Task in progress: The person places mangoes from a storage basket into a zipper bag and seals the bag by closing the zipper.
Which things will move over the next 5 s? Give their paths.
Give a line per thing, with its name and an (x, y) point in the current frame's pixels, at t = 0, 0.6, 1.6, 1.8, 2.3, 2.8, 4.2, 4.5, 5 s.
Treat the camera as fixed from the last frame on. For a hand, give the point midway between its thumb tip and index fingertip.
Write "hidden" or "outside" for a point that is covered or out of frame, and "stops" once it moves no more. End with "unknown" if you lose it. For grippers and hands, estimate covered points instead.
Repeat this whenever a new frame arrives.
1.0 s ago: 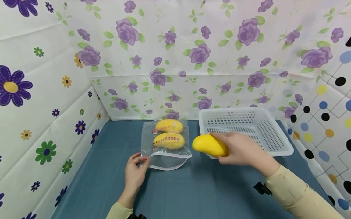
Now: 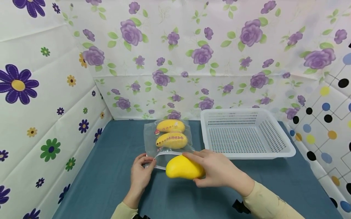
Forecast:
yellow mango: (184, 168) (179, 171) (171, 165) (170, 165) (169, 162) (173, 160) (174, 152) stops
left hand: (153, 159) (154, 158) (155, 157) (155, 157) (155, 157) (155, 158) (150, 158) (141, 158) (143, 159)
right hand: (186, 166) (180, 169) (173, 165) (171, 165) (171, 161) (168, 165) (169, 167) (168, 174) (147, 175)

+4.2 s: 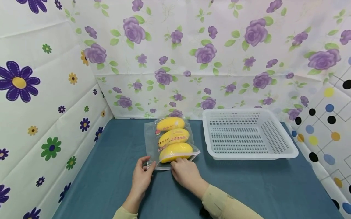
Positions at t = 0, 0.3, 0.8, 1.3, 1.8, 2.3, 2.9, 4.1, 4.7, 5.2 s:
left hand: (151, 158) (142, 157) (144, 158) (146, 161) (148, 167) (145, 165) (144, 165) (144, 165) (145, 165) (148, 166)
right hand: (171, 167) (169, 174) (148, 174) (150, 169) (148, 168) (155, 167) (166, 165) (178, 162) (177, 160) (178, 156)

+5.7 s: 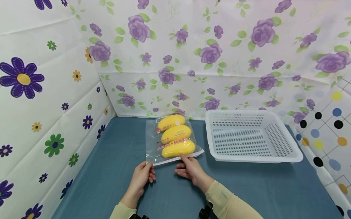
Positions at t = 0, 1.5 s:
left hand: (152, 164) (145, 163)
right hand: (180, 155) (188, 153)

